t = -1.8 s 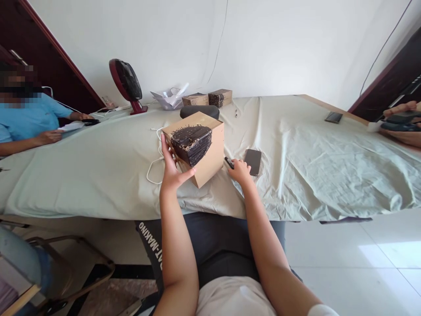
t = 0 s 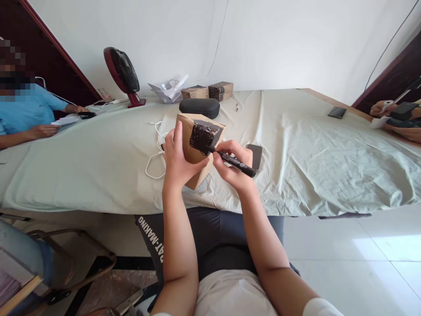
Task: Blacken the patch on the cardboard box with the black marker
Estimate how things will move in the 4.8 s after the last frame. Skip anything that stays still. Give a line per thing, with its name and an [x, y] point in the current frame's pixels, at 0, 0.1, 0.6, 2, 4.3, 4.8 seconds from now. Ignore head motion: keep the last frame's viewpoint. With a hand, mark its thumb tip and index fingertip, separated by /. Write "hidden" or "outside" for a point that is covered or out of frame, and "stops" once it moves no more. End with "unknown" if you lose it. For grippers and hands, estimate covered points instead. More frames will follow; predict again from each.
cardboard box with black patch: [197, 145] [199, 143] [208, 140] [209, 146] [193, 137] [193, 137]
black marker: [234, 162] [230, 162] [239, 159] [262, 145] [278, 145] [252, 146]
left hand: [209, 159]/[180, 121] [213, 157]/[186, 121] [212, 166]/[201, 123] [198, 172]/[187, 129] unknown
right hand: [217, 152]/[217, 156] [214, 152]/[213, 157] [223, 143]/[225, 148] [245, 140]/[252, 147] [271, 134]/[272, 136] [243, 142]/[239, 142]

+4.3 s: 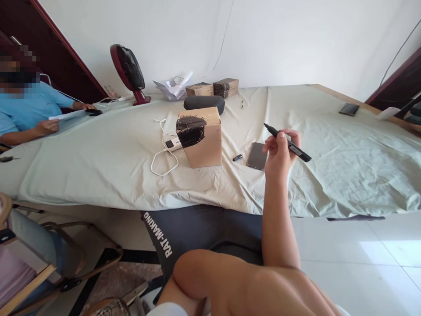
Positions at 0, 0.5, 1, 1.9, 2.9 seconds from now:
black marker: [288, 143] [259, 144] [240, 155] [256, 148] [260, 142]
black marker cap: [237, 158] [237, 158] [234, 154] [228, 146] [224, 139]
right hand: [280, 132]/[281, 134] [249, 140]/[246, 140] [235, 156]/[234, 154] [240, 143]/[239, 137] [247, 134]/[232, 132]

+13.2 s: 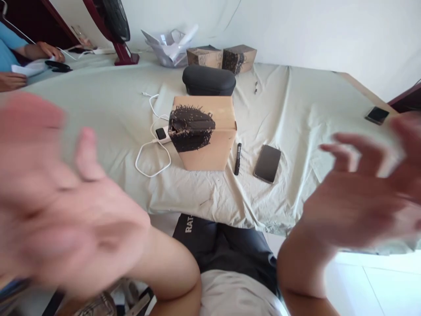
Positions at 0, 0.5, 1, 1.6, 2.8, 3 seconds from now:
cardboard box with black patch: [203, 133] [213, 139] [222, 137] [211, 123] [228, 140] [223, 133]
dark smartphone: [267, 163] [267, 163] [267, 163] [267, 163] [267, 163] [275, 159]

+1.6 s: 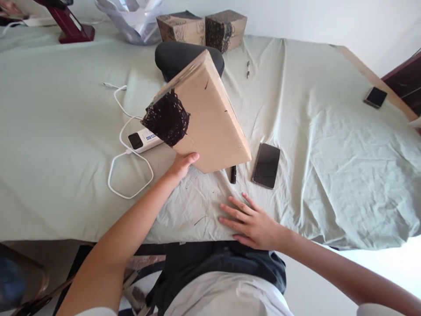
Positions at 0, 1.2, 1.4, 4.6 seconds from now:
cardboard box with black patch: [199, 117] [221, 136] [214, 127] [220, 138]
dark smartphone: [266, 165] [266, 165] [274, 158] [261, 105]
left hand: [198, 154]/[198, 136] [202, 157]/[196, 145] [200, 149]/[192, 134] unknown
right hand: [235, 234]/[218, 219] [247, 154]/[244, 137] [260, 145]/[265, 129] [256, 149]/[243, 134]

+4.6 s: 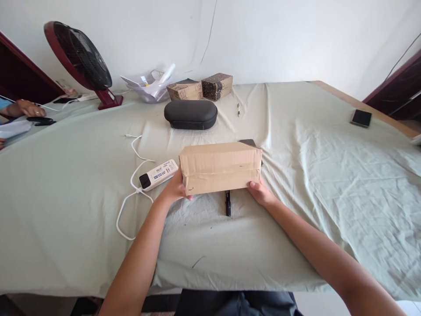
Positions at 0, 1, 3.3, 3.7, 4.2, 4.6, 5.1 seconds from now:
cardboard box with black patch: [220, 169] [226, 168] hidden hidden hidden [218, 154] [190, 142]
right hand: [249, 182]/[238, 167] [257, 177]/[245, 161] unknown

